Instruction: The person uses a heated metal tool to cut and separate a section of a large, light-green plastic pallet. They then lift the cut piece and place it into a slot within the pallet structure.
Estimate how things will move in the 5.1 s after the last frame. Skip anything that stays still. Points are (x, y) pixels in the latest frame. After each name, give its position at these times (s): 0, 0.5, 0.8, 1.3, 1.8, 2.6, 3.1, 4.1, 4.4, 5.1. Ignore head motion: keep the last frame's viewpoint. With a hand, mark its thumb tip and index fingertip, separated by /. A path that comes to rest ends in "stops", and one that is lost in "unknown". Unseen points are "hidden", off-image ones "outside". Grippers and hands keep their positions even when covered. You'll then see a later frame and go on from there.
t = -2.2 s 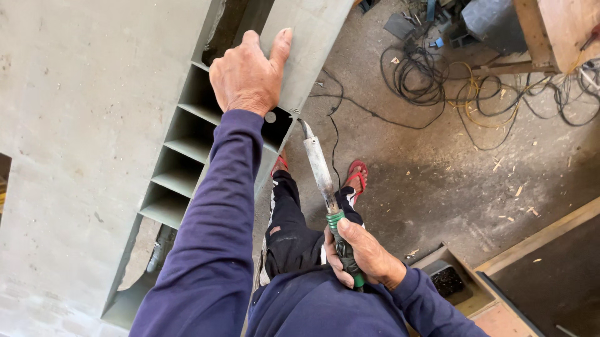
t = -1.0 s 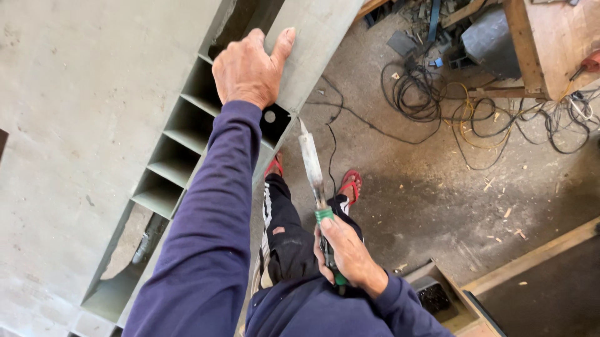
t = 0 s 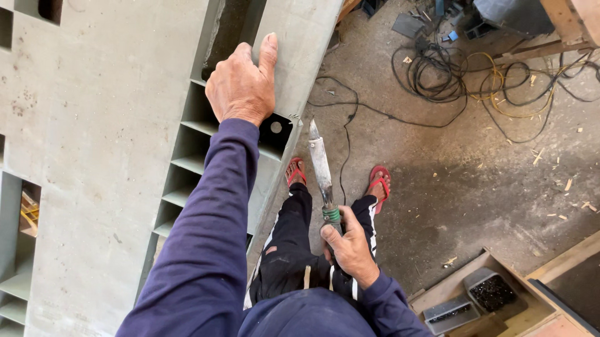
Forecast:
soldering iron with green handle: (327, 197) (318, 198) (317, 197) (318, 196) (318, 198) stops
right hand: (321, 223)/(323, 212) (318, 223)/(314, 221) (318, 224)/(314, 221) (318, 222)/(311, 215) (316, 225)/(315, 220) (312, 225)/(312, 224) (314, 224)/(314, 221) (317, 224)/(316, 220) (314, 222)/(312, 219) (312, 221)/(306, 212)

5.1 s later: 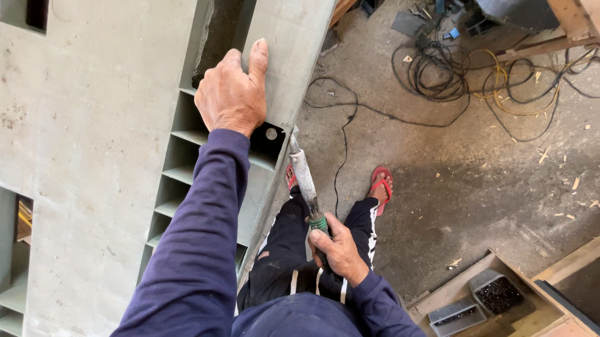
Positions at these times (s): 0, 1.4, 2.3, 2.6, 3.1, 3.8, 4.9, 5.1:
soldering iron with green handle: (313, 205) (314, 208) (388, 171) (385, 167) (394, 165) (401, 169) (397, 164) (398, 171)
left hand: (262, 42)/(244, 75) (263, 41)/(244, 72) (283, 43)/(272, 81) (287, 39)/(275, 76) stops
right hand: (311, 228)/(305, 218) (311, 232)/(306, 221) (404, 208)/(409, 172) (407, 207)/(412, 161) (416, 210)/(425, 154) (419, 210)/(428, 161) (421, 203)/(428, 157) (418, 209)/(426, 167)

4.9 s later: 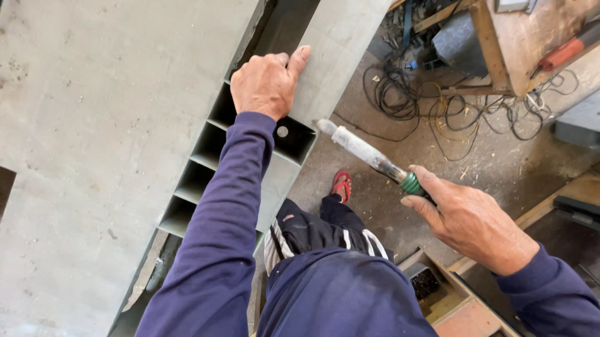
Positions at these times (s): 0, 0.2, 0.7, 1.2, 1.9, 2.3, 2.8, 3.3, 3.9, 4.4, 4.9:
soldering iron with green handle: (391, 170) (390, 176) (377, 184) (336, 189) (345, 199) (380, 180) (391, 163) (481, 97) outside outside outside
left hand: (308, 48)/(285, 74) (308, 49)/(284, 77) (302, 49)/(279, 79) (291, 45)/(267, 73) (295, 40)/(272, 61) (305, 44)/(281, 74) (302, 54)/(281, 83) (278, 55)/(264, 73) (277, 69)/(266, 91) (380, 3)/outside outside
right hand: (409, 203)/(415, 167) (405, 207)/(411, 174) (386, 212)/(390, 179) (336, 215)/(340, 193) (349, 228)/(353, 201) (393, 214)/(400, 180) (401, 196)/(407, 168) (485, 137)/(489, 103) (511, 37)/outside outside outside

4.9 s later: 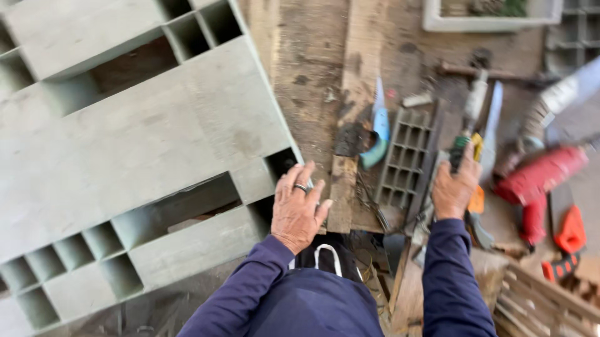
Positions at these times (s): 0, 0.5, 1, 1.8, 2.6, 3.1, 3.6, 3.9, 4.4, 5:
soldering iron with green handle: (468, 126) (458, 120) (454, 134) stops
large light-green plastic pallet: (131, 150) (131, 150) (117, 183) (128, 188) (125, 201) (124, 199) (116, 224) (146, 204) (131, 184) (68, 179)
left hand: (329, 203)/(320, 183) (334, 200)/(327, 186) (332, 234)/(324, 217) (274, 258)/(279, 250) (278, 234)/(282, 221) (255, 239)/(264, 222) (158, 318)/(162, 304) (152, 324)/(152, 317) (227, 231)/(202, 227) (239, 218)/(220, 207)
right hand: (446, 151)/(477, 125) (428, 153)/(450, 126) (317, 169)/(318, 142) (290, 213)/(283, 191) (300, 177)/(303, 145) (285, 185)/(284, 148) (226, 318)/(215, 294) (229, 166)/(224, 153) (218, 143)/(241, 144) (237, 156)/(247, 156)

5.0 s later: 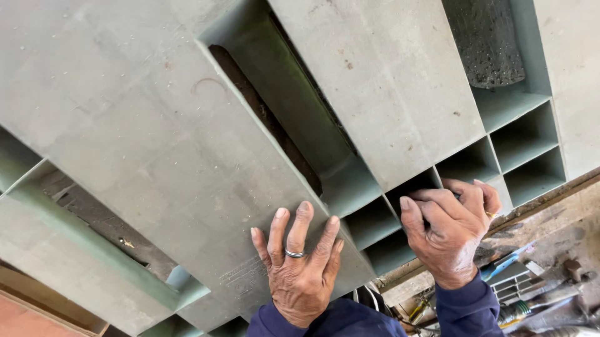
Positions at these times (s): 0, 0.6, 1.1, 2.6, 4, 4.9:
large light-green plastic pallet: (300, 122) (339, 81) (334, 74) (322, 30) (309, 31) (420, 42)
left hand: (340, 245)/(335, 220) (371, 183)/(338, 146) (352, 159)/(315, 136) (370, 83)/(320, 96) (335, 83)/(296, 104) (599, 63)/(587, 23)
right hand: (403, 196)/(412, 206) (411, 191)/(428, 176) (384, 188)/(414, 128) (383, 70)/(421, 45) (381, 76)/(382, 44) outside

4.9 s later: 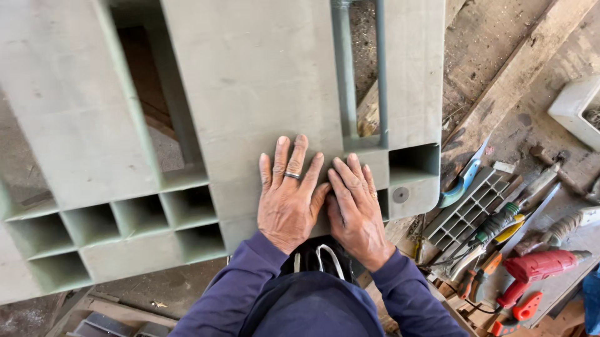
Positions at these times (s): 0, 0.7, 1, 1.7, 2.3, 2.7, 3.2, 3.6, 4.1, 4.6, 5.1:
large light-green plastic pallet: (211, 117) (222, 104) (222, 104) (222, 104) (222, 104) (222, 104) (222, 104) (222, 104) (154, 78) (146, 85) (138, 87)
left hand: (323, 184)/(318, 154) (320, 194)/(313, 162) (320, 195)/(316, 164) (339, 155)/(352, 129) (327, 174)/(319, 145) (336, 189)/(326, 160) (336, 200)/(339, 172) (350, 195)/(339, 167) (375, 178)/(352, 142) (349, 214)/(322, 192) (334, 173)/(308, 142)
right hand: (333, 196)/(332, 170) (327, 206)/(326, 179) (328, 208)/(327, 179) (386, 162)/(378, 142) (389, 173)/(389, 144) (393, 187)/(392, 159) (391, 192)/(391, 166) (387, 177)/(387, 149) (383, 120)/(400, 89) (349, 181)/(374, 152) (380, 145)/(363, 145)

